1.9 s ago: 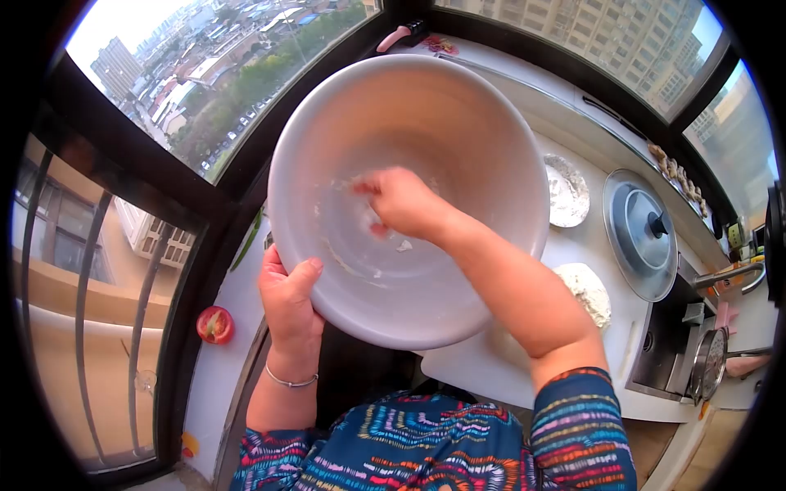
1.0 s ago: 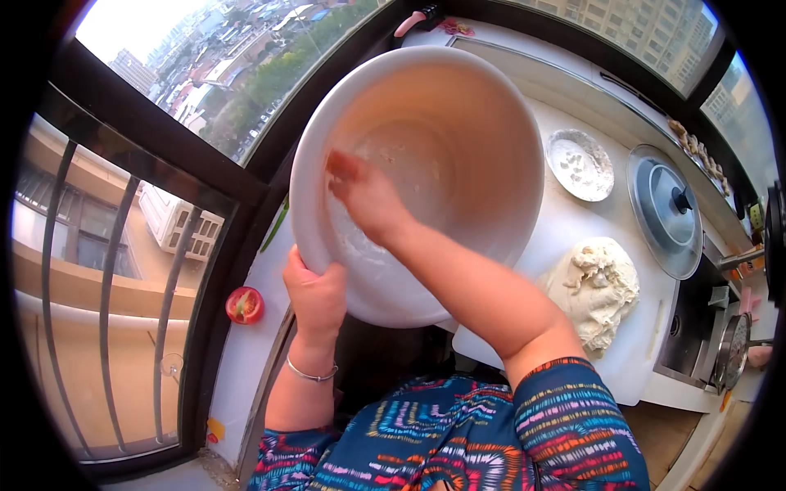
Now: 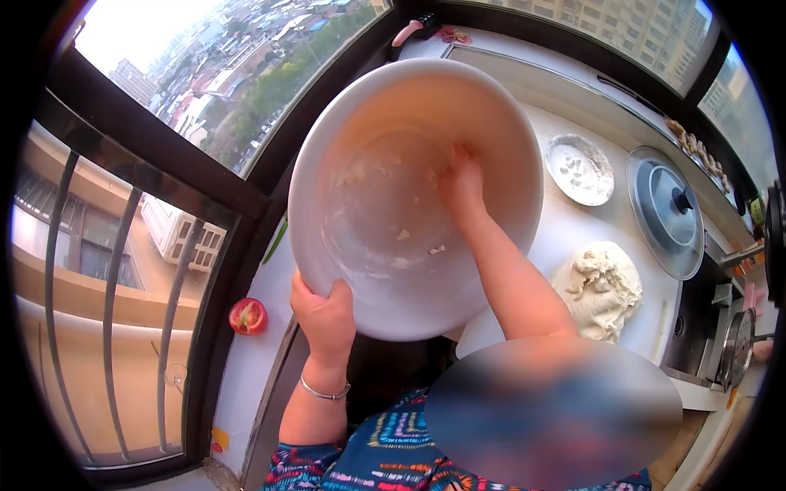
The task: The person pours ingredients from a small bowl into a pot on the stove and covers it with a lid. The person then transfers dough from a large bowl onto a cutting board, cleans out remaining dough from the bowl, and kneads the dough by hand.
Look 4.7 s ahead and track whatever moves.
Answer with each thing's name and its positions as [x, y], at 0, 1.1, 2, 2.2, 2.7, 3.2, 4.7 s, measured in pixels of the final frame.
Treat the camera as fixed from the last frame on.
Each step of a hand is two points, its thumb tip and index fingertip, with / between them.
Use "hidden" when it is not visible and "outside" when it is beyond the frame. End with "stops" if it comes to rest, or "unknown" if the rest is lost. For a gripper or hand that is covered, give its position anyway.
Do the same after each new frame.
large plastic basin: [415, 199] [401, 210] [396, 206] [402, 210] [395, 214] [399, 208] [391, 213]
small wad of dough scraps: [440, 178] [349, 150] [367, 241] [427, 172] [391, 163] [323, 246] [352, 269]
left hand: [337, 280]/[327, 260] [327, 291]/[309, 265] [331, 295]/[313, 270] [326, 298]/[310, 273] [329, 304]/[308, 279] [333, 306]/[317, 285] [336, 315]/[318, 294]
right hand: [431, 167]/[436, 146] [346, 155]/[345, 149] [380, 234]/[376, 232] [421, 174]/[418, 175] [390, 153]/[391, 148] [320, 240]/[322, 235] [360, 270]/[361, 268]

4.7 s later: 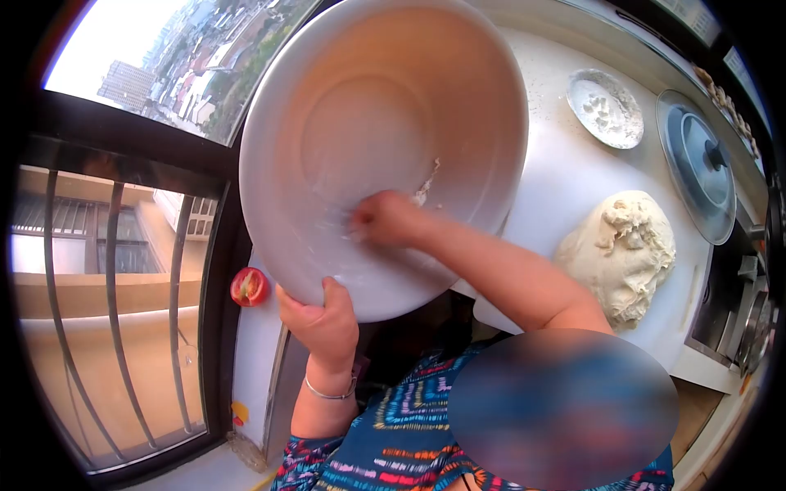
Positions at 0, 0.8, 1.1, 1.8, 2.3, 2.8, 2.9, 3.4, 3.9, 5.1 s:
large plastic basin: [383, 157] [379, 158] [381, 160] [385, 159] [381, 162] [377, 165] [369, 164] [379, 164] [452, 100] [749, 341]
small wad of dough scraps: [352, 225] [359, 227] [347, 232] [352, 175] [412, 158] [403, 93] [390, 105] [384, 220] [396, 158] hidden
right hand: [361, 224]/[362, 222] [376, 236]/[365, 234] [360, 228]/[344, 222] [372, 183]/[350, 170] [427, 179]/[422, 175] [412, 115]/[398, 97] [408, 118]/[394, 97] [396, 223]/[383, 217] [411, 179]/[402, 159] [650, 206]/[644, 208]

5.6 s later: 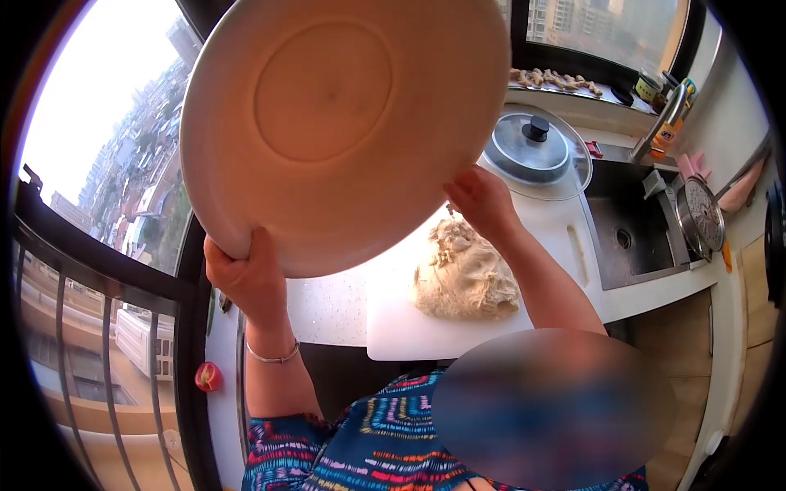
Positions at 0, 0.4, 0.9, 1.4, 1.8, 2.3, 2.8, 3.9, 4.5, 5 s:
large plastic basin: [344, 123] [402, 125] [406, 120] [270, 117] [301, 125] [319, 128] [316, 142] [303, 161] stops
small bowl of flour: [398, 168] [398, 168] [398, 168] [398, 168] [398, 168] [421, 161] [438, 167] [371, 173] [307, 230] [232, 339]
cut tomato half: [208, 377] [208, 377] [208, 377] [208, 377] [208, 377] [208, 377] [208, 377] [207, 373] [210, 449] [209, 452]
small wad of dough scraps: [452, 206] hidden hidden hidden hidden [463, 195] [506, 188] [461, 188] [390, 231] [284, 324]
left hand: [259, 224]/[240, 214] [300, 250]/[279, 246] [302, 242]/[287, 248] [225, 180]/[217, 176] [259, 174]/[251, 172] [286, 165]/[280, 165] [300, 168]/[297, 175] [211, 375]/[185, 374] [213, 444]/[192, 450] [215, 445]/[189, 454]
right hand: [449, 189]/[455, 196] [432, 151]/[433, 147] [434, 179]/[429, 175] [466, 214]/[462, 212] [453, 183]/[454, 182] [445, 175]/[446, 183] [489, 169]/[492, 176] [435, 160]/[428, 157] [361, 204]/[355, 206] [258, 313]/[262, 321]

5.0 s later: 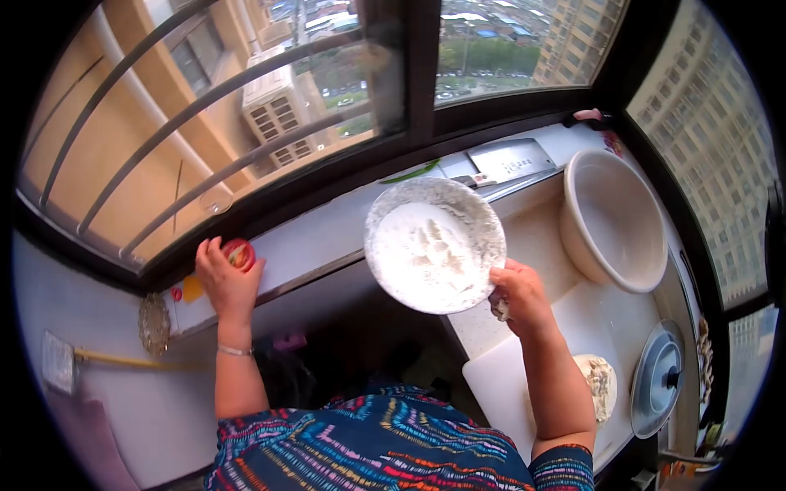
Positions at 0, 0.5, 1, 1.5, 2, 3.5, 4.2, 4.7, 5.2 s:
small bowl of flour: [435, 245] [531, 273] [557, 295] [536, 254] [466, 193] [461, 186] stops
steel cleaver: [501, 166] [503, 164] [521, 156] [535, 154] stops
green chili pepper: [411, 173] [411, 173] [411, 173] [409, 174] [351, 201] [338, 221] stops
large lump of dough: [591, 388] [591, 388] [591, 388] [591, 388] [591, 388] [591, 388] [591, 388] [591, 388] [566, 392]
small wad of dough scraps: [500, 307] [564, 349] [576, 369] [564, 330] [501, 261] [493, 250] [557, 301] hidden hidden
left hand: [253, 261]/[218, 239] [468, 206]/[468, 191] [501, 178]/[498, 171] [431, 177]/[430, 177] [343, 206]/[346, 203] [397, 183]/[402, 197] [380, 184]/[377, 200] [601, 342]/[590, 336] [575, 341]/[561, 345]
right hand: [494, 271]/[481, 275] [568, 316]/[556, 309] [585, 343]/[572, 332] [570, 297]/[558, 294] [502, 225]/[494, 227] [494, 216]/[483, 218] [567, 286]/[561, 282] [623, 387]/[626, 377] [605, 363]/[600, 354]

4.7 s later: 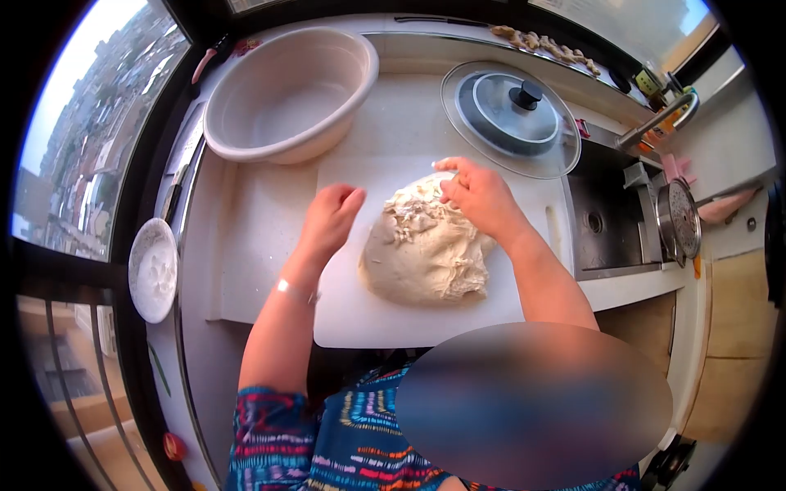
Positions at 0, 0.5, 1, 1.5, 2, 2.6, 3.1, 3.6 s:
large lump of dough: [425, 243] [424, 244] [438, 243] [429, 209] [456, 283] [432, 220] [439, 247] [438, 211]
left hand: [362, 193]/[356, 198] [364, 211]/[365, 224] [422, 276]/[409, 237] [394, 166]/[377, 158] [473, 262]/[450, 252] [421, 182]/[410, 168] [435, 244]/[420, 224] [435, 203]/[413, 188]
right hand: [443, 190]/[442, 173] [424, 181]/[412, 181] [433, 276]/[438, 248] [407, 159]/[418, 151] [500, 263]/[506, 234] [448, 191]/[452, 173] [469, 245]/[483, 242] [469, 182]/[472, 187]

